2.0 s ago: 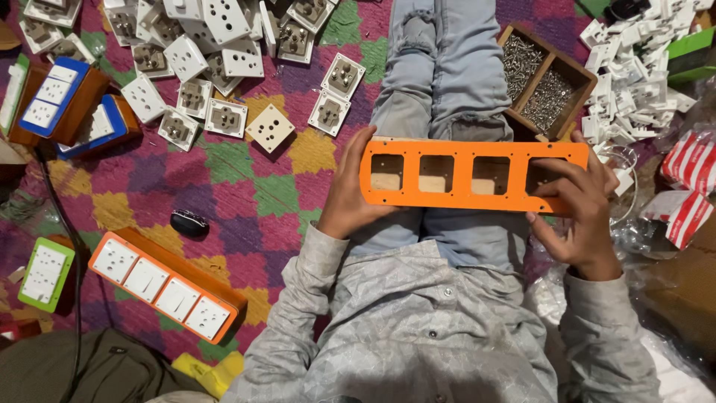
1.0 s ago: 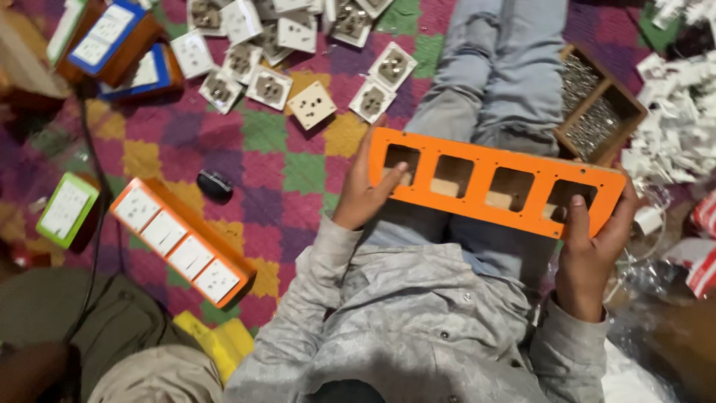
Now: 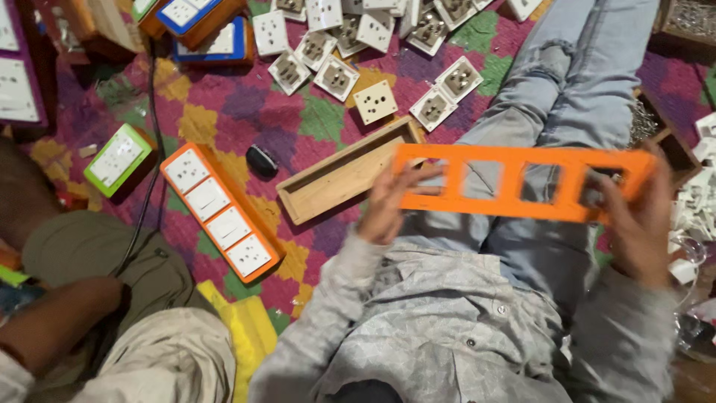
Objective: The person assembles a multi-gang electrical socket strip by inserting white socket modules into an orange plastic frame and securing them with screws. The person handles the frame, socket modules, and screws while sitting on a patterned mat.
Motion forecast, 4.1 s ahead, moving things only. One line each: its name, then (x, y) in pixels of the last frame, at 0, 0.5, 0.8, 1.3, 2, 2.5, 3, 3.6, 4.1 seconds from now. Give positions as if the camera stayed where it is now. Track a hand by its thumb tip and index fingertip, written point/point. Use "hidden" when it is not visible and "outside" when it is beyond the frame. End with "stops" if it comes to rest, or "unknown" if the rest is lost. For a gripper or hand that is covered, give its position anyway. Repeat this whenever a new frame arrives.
orange four-slot plastic frame: (517, 182) (585, 230) (589, 233) (619, 243) (525, 210) (572, 195) (593, 197) (596, 205) (591, 204)
white socket module: hidden hidden hidden hidden (434, 24) (472, 45) (500, 112) (537, 202) (520, 193)
left hand: (406, 167)/(424, 158) (509, 180)/(528, 189) (510, 186)/(520, 189) (500, 198)/(511, 191) (514, 192)/(529, 202) (566, 168)/(563, 181) (547, 163)/(571, 169) (497, 172)/(524, 171) (518, 196)/(525, 169)
right hand: (605, 181)/(639, 148) (679, 260)/(705, 248) (511, 166)/(515, 147) (401, 28)/outside (448, 34)/(451, 13) (476, 67)/(472, 35) unknown

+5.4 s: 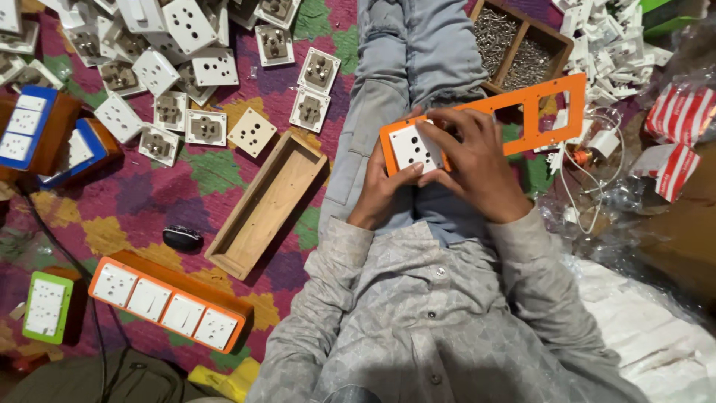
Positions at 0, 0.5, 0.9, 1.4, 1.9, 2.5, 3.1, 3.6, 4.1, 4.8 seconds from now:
orange four-slot plastic frame: (501, 121) (500, 133) (486, 141) (483, 142) (487, 141) (490, 140) (486, 139) (482, 136) (521, 142) (338, 63)
white socket module: (415, 149) (421, 156) (420, 156) (421, 155) (421, 157) (423, 158) (429, 160) (422, 155) (417, 160) (380, 138)
small metal screw: hidden hidden hidden hidden (507, 26) (442, 140) (447, 144) (436, 135) hidden hidden
left hand: (420, 167)/(412, 117) (430, 175)/(415, 125) (425, 166)/(415, 128) (427, 164)/(416, 130) (427, 166)/(418, 129) (430, 169)/(422, 129) (435, 172)/(429, 133) (428, 166)/(419, 127) (446, 190)/(424, 137) (347, 138)/(384, 109)
right hand: (421, 179)/(425, 125) (423, 177)/(434, 127) (474, 89)/(474, 73) (493, 43)/(497, 39) (510, 37)/(507, 28) (451, 147)/(450, 137) (455, 147)/(461, 123) (440, 154)/(437, 116) (482, 184)/(457, 110) (626, 70)/(637, 54)

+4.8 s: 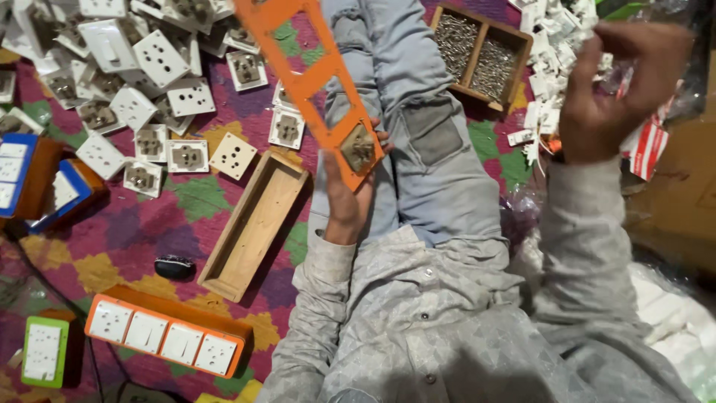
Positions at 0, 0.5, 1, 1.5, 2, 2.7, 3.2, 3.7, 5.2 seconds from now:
orange four-slot plastic frame: (308, 81) (360, 88) (363, 82) (359, 81) (361, 80) (364, 80) (353, 80) (354, 78) (367, 81)
white socket module: (358, 148) (380, 162) (382, 157) (382, 154) (384, 153) (384, 154) (378, 152) (379, 152) (390, 161)
left hand: (324, 152)/(359, 120) (334, 153)/(390, 132) (335, 145)/(389, 122) (335, 140)/(388, 122) (337, 142)/(383, 126) (337, 142)/(386, 128) (330, 144)/(382, 126) (332, 143)/(382, 127) (415, 173)/(369, 134)
right hand: (581, 60)/(588, 44) (484, 81)/(485, 69) (488, 71)/(491, 67) (473, 94)/(475, 91) (404, 137)/(406, 124) (406, 136)/(398, 123) (401, 147)/(400, 132) (406, 147)/(398, 127) (407, 181)/(413, 147)

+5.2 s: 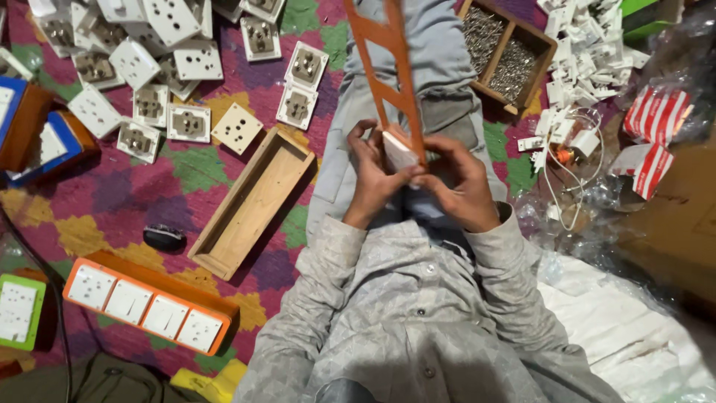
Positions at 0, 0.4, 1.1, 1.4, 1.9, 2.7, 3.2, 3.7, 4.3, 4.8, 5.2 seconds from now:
orange four-slot plastic frame: (387, 67) (378, 91) (369, 91) (370, 92) (371, 90) (372, 91) (380, 96) (380, 95) (367, 94) (349, 107) (352, 171)
white socket module: (399, 152) (400, 171) (397, 164) (399, 164) (399, 166) (400, 164) (401, 165) (400, 165) (395, 165) (411, 156) (424, 187)
small metal screw: hidden hidden hidden hidden (486, 63) (432, 181) (423, 178) (423, 177) (420, 177) hidden hidden
left hand: (423, 168)/(381, 123) (407, 157)/(408, 137) (399, 149)/(401, 137) (403, 148)/(402, 134) (404, 149)/(403, 135) (405, 149)/(404, 135) (409, 153)/(405, 138) (407, 153)/(404, 139) (396, 150)/(397, 137) (410, 196)/(343, 152) (408, 219)/(444, 168)
right hand: (416, 175)/(426, 141) (433, 154)/(432, 141) (484, 58)/(485, 55) (486, 50)/(490, 43) (501, 64)/(506, 71) (451, 180)/(447, 176) (426, 177)/(437, 172) (420, 174)/(447, 158) (427, 177)/(448, 162) (456, 140)/(448, 153) (458, 145)/(456, 161)

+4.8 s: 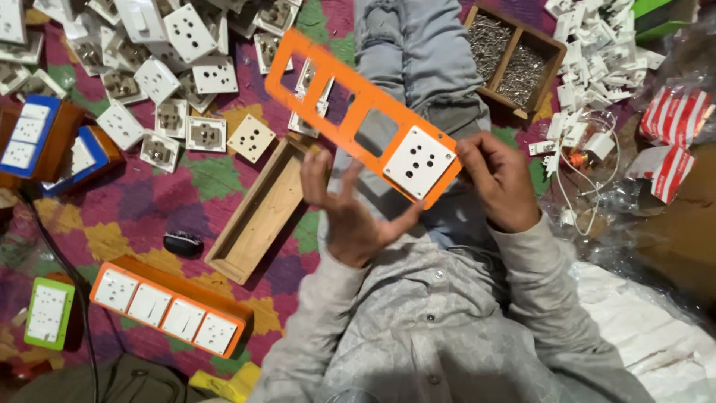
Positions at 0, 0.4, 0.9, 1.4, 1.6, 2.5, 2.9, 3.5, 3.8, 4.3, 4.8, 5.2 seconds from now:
orange four-slot plastic frame: (358, 115) (360, 178) (289, 141) (390, 196) (390, 194) (397, 194) stops
white socket module: (420, 162) (431, 192) (283, 107) (392, 121) (391, 120) (403, 119) stops
left hand: (417, 202)/(350, 160) (416, 224)/(449, 174) (325, 174)/(300, 84) (359, 133)/(404, 111) (362, 133)/(405, 114) (373, 128)/(417, 118) (377, 130)/(420, 121) stops
right hand: (464, 146)/(457, 158) (464, 150)/(463, 167) (585, 71)/(550, 90) (506, 88)/(509, 79) (506, 85)/(511, 78) (475, 92)/(477, 83) (433, 109)/(432, 99) (430, 120)/(432, 107) (428, 120)/(436, 104) (431, 114)/(437, 108) (438, 113)/(441, 104) (432, 107)/(431, 101)

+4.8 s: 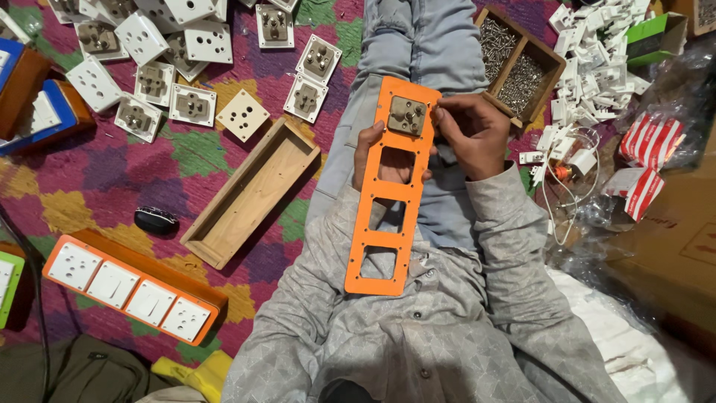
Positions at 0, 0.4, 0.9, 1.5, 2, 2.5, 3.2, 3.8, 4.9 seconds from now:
orange four-slot plastic frame: (392, 190) (392, 190) (389, 191) (389, 191) (388, 193) (395, 185) (529, 149) (499, 158) (495, 160)
white socket module: (407, 116) (408, 116) (404, 116) (404, 117) (404, 118) (390, 109) (428, 134) (433, 167) (440, 163)
left hand: (377, 121)/(421, 121) (378, 122)/(418, 123) (374, 122)/(419, 118) (373, 124)/(418, 120) (371, 124)/(418, 120) (346, 125)/(405, 110) (417, 141)/(419, 121) (437, 166)/(432, 145) (441, 171)/(436, 151)
right hand: (439, 111)/(443, 103) (434, 104)/(434, 99) (430, 112)/(435, 105) (433, 120)/(437, 97) (434, 117)/(440, 104) (441, 209)/(436, 150) (664, 154)/(626, 150) (536, 81)/(533, 77) (486, 68)/(493, 63)

